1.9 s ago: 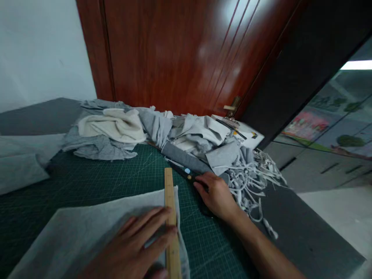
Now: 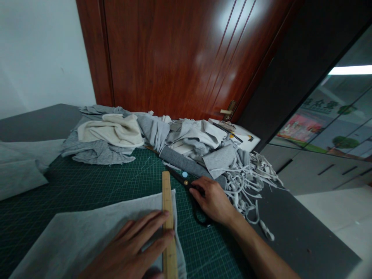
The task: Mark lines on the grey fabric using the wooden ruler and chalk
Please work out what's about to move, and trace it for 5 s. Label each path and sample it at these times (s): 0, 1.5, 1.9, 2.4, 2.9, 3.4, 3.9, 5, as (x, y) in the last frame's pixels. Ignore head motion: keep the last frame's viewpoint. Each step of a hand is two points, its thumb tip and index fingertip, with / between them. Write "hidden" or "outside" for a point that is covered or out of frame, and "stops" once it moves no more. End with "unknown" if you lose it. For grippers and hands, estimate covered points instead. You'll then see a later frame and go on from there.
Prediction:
wooden ruler: (169, 229) (170, 241) stops
blue tailor's chalk: (185, 174) hidden (191, 177) (183, 183) (182, 184) (181, 187) stops
left hand: (150, 270)/(175, 241) (159, 262)/(181, 235) (168, 238)/(172, 242) (165, 241)/(175, 235) (166, 240)/(176, 233) (165, 241)/(174, 237) (166, 240)/(176, 233) (166, 240)/(175, 230)
right hand: (192, 189)/(189, 188) (194, 173)/(196, 173) (190, 177)/(188, 176) (181, 184)/(176, 181) (181, 187)/(176, 183) (179, 190)/(174, 186) stops

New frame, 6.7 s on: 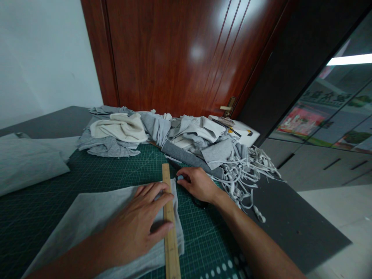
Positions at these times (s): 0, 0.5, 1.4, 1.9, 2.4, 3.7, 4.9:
blue tailor's chalk: (180, 177) (180, 177) (180, 178) (180, 178) (180, 178) (176, 185) (190, 191)
left hand: (168, 221)/(175, 206) (168, 221)/(175, 206) (167, 222)/(175, 208) (168, 221)/(175, 208) (168, 221)/(174, 207) (173, 242)/(173, 190) (167, 238)/(173, 188)
right hand: (179, 181)/(175, 178) (178, 182)/(174, 178) (178, 183)/(174, 179) (178, 183)/(174, 179) (178, 183)/(174, 179) (175, 188)/(176, 184) (187, 197)/(190, 188)

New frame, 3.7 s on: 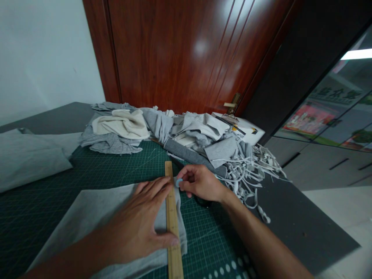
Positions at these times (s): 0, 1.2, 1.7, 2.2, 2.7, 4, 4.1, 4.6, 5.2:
blue tailor's chalk: (179, 183) (193, 189) (184, 213) (183, 238) (183, 245) (180, 224) (179, 217) (177, 199) (175, 180)
left hand: (175, 240)/(176, 188) (169, 236)/(176, 186) (172, 242)/(176, 190) (174, 243)/(175, 189) (176, 253)/(176, 189) (173, 254)/(176, 190) (173, 254)/(176, 193) (175, 253)/(177, 197) (175, 251)/(178, 186)
right hand: (178, 187)/(179, 182) (190, 196)/(193, 187) (184, 226)/(183, 212) (191, 263)/(181, 241) (197, 269)/(181, 247) (184, 240)/(178, 225) (181, 233)/(177, 219) (176, 211)/(176, 199) (170, 187)/(176, 179)

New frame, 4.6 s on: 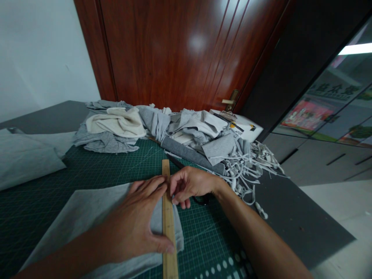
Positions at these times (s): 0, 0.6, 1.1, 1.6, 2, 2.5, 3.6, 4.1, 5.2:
wooden ruler: (168, 219) (168, 219) (168, 220) (168, 219) (168, 220) (167, 221) (140, 238) (116, 274) (100, 263)
blue tailor's chalk: (173, 198) (171, 178) (171, 173) (182, 163) (185, 166) hidden hidden hidden (180, 195)
folded grey fabric piece: (113, 222) (113, 222) (113, 222) (113, 222) (113, 222) (113, 222) (112, 225) (127, 226) (128, 234)
left hand: (172, 252)/(174, 196) (172, 250)/(175, 185) (171, 250)/(175, 186) (171, 251)/(174, 187) (174, 253)/(175, 188) (174, 253)/(177, 194) (87, 208)/(112, 186) (160, 215)/(166, 182) (151, 263)/(160, 255)
right hand: (172, 210)/(172, 198) (166, 186)/(173, 178) (168, 177)/(172, 171) (181, 166)/(180, 161) (181, 168)/(184, 165) (172, 177)/(168, 177) (183, 203)/(181, 207) (182, 264)/(186, 236) (171, 211)/(180, 200)

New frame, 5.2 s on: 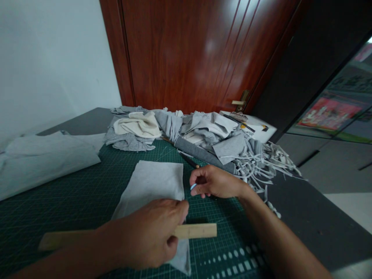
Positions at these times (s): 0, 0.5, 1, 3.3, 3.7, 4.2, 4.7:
wooden ruler: (131, 236) (147, 221) (173, 213) (178, 214) (180, 213) (178, 210) (178, 211)
blue tailor's chalk: (193, 187) (212, 173) hidden hidden hidden hidden hidden
left hand: (170, 240)/(178, 234) (178, 199)/(177, 189) (178, 176)/(174, 164) (183, 219)/(181, 175) (182, 201)/(181, 170) (168, 170)/(173, 163) (175, 165)/(170, 164)
right hand: (186, 199)/(194, 191) (206, 181)/(213, 178) (190, 203)/(187, 212) unknown

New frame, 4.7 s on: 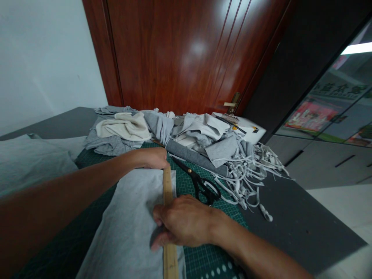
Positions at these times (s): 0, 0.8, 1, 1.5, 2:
left hand: (166, 170)/(161, 169) (174, 168)/(170, 164) (173, 167)/(171, 162) (171, 171)/(168, 165) (172, 176)/(170, 172)
right hand: (144, 254)/(158, 226) (142, 258)/(158, 229) (143, 258)/(157, 228) (143, 257)/(159, 228) (143, 264)/(159, 232)

